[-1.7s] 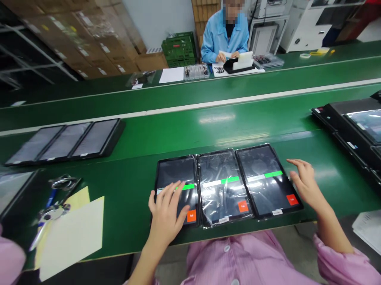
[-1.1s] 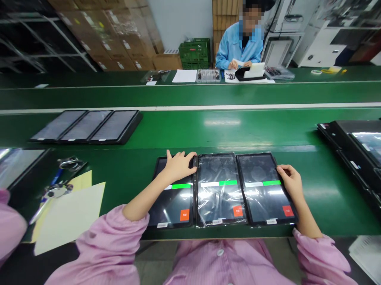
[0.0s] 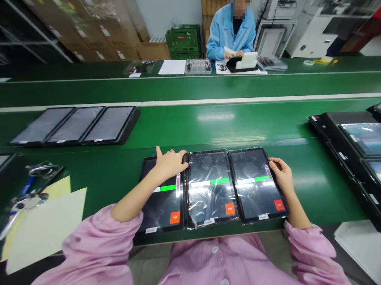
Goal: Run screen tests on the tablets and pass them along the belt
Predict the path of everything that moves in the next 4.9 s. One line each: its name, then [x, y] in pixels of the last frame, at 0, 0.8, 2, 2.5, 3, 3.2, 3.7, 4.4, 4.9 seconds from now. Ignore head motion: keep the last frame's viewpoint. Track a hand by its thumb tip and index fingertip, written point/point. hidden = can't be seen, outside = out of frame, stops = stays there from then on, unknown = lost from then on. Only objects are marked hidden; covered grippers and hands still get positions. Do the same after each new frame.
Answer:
left hand: [186, 161]/[185, 154] [217, 174]/[228, 166] [134, 188]/[134, 183] [136, 223]/[136, 208] [140, 222]/[128, 214] [188, 232]/[181, 229] [184, 223]/[181, 217] [183, 224]/[184, 218] [192, 228]/[189, 223]
right hand: [268, 162]/[268, 161] [268, 162]/[268, 161] [268, 162]/[269, 161] [273, 161]/[270, 162] [266, 202]/[268, 188] [242, 225]/[244, 210] [238, 215]/[239, 204] [242, 221]/[246, 214] [248, 221]/[256, 217]

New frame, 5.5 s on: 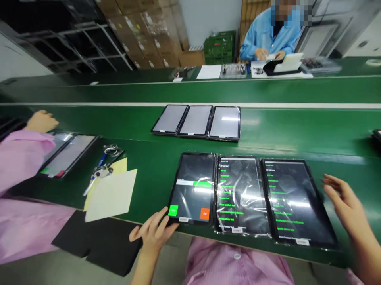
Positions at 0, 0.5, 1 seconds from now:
left hand: [178, 220]/[171, 216] [208, 164]/[212, 159] [213, 159]/[212, 156]
right hand: [321, 186]/[321, 179] [307, 172]/[306, 170] [306, 171]/[305, 169]

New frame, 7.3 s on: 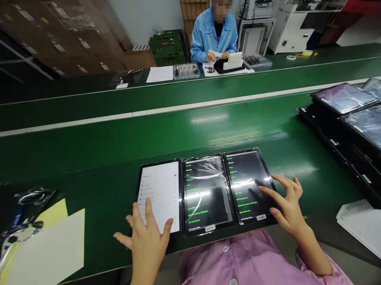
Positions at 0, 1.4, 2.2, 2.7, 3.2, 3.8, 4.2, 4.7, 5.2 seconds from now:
left hand: [168, 216]/[145, 200] [181, 212]/[180, 200] [145, 215]/[139, 199] [105, 220]/[123, 200] [172, 187]/[168, 169] [176, 191]/[176, 177] [153, 194]/[157, 193] [169, 185]/[168, 176] [165, 172]/[165, 173]
right hand: [272, 209]/[258, 188] [246, 195]/[244, 180] [278, 183]/[282, 167] [280, 178]/[276, 172] [215, 176]/[213, 162] [213, 182]/[212, 169] [245, 166]/[245, 159] [213, 176]/[211, 160] [218, 173]/[219, 159]

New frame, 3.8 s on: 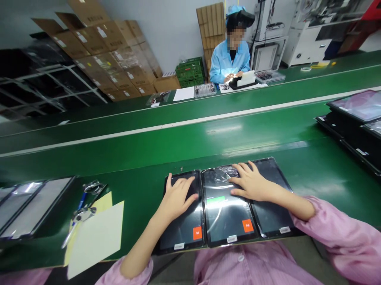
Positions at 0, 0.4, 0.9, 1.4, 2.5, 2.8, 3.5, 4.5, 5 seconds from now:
left hand: [195, 190]/[195, 178] [177, 191]/[179, 191] [189, 185]/[189, 178] [187, 173]/[186, 175] [227, 162]/[224, 172] [233, 164]/[232, 167] [231, 168]/[238, 162] [159, 199]/[162, 186] [186, 196]/[190, 181]
right hand: [228, 185]/[227, 173] [259, 173]/[259, 166] [228, 180]/[226, 165] [233, 177]/[233, 164] [277, 140]/[265, 148] [271, 143]/[264, 156] [269, 151]/[267, 157] [273, 187]/[265, 174] [238, 226]/[235, 194]

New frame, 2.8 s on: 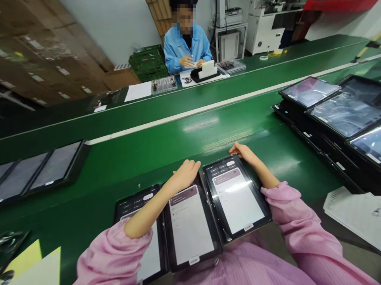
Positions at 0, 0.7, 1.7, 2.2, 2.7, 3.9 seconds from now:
left hand: [197, 169]/[198, 171] [195, 173]/[204, 164] [106, 234]/[112, 215] [142, 221]/[149, 200] [132, 251]/[150, 224] [143, 225]/[150, 209]
right hand: [232, 140]/[230, 153] [229, 150]/[231, 155] [236, 187]/[230, 173] [204, 238]/[195, 206] [212, 226]/[200, 203] [217, 215]/[215, 194]

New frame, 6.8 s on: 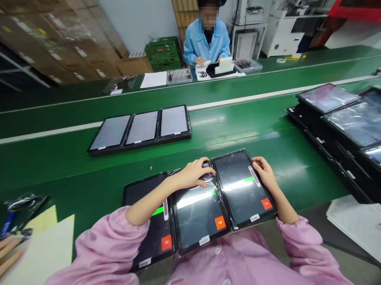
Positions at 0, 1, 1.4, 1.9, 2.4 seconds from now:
left hand: [205, 185]/[214, 175] [152, 213]/[154, 192] [116, 238]/[126, 229] [125, 223]/[131, 209] [91, 241]/[77, 211]
right hand: [252, 162]/[251, 161] [255, 178]/[251, 170] [207, 218]/[194, 217] [232, 212]/[230, 211] [190, 256]/[188, 231]

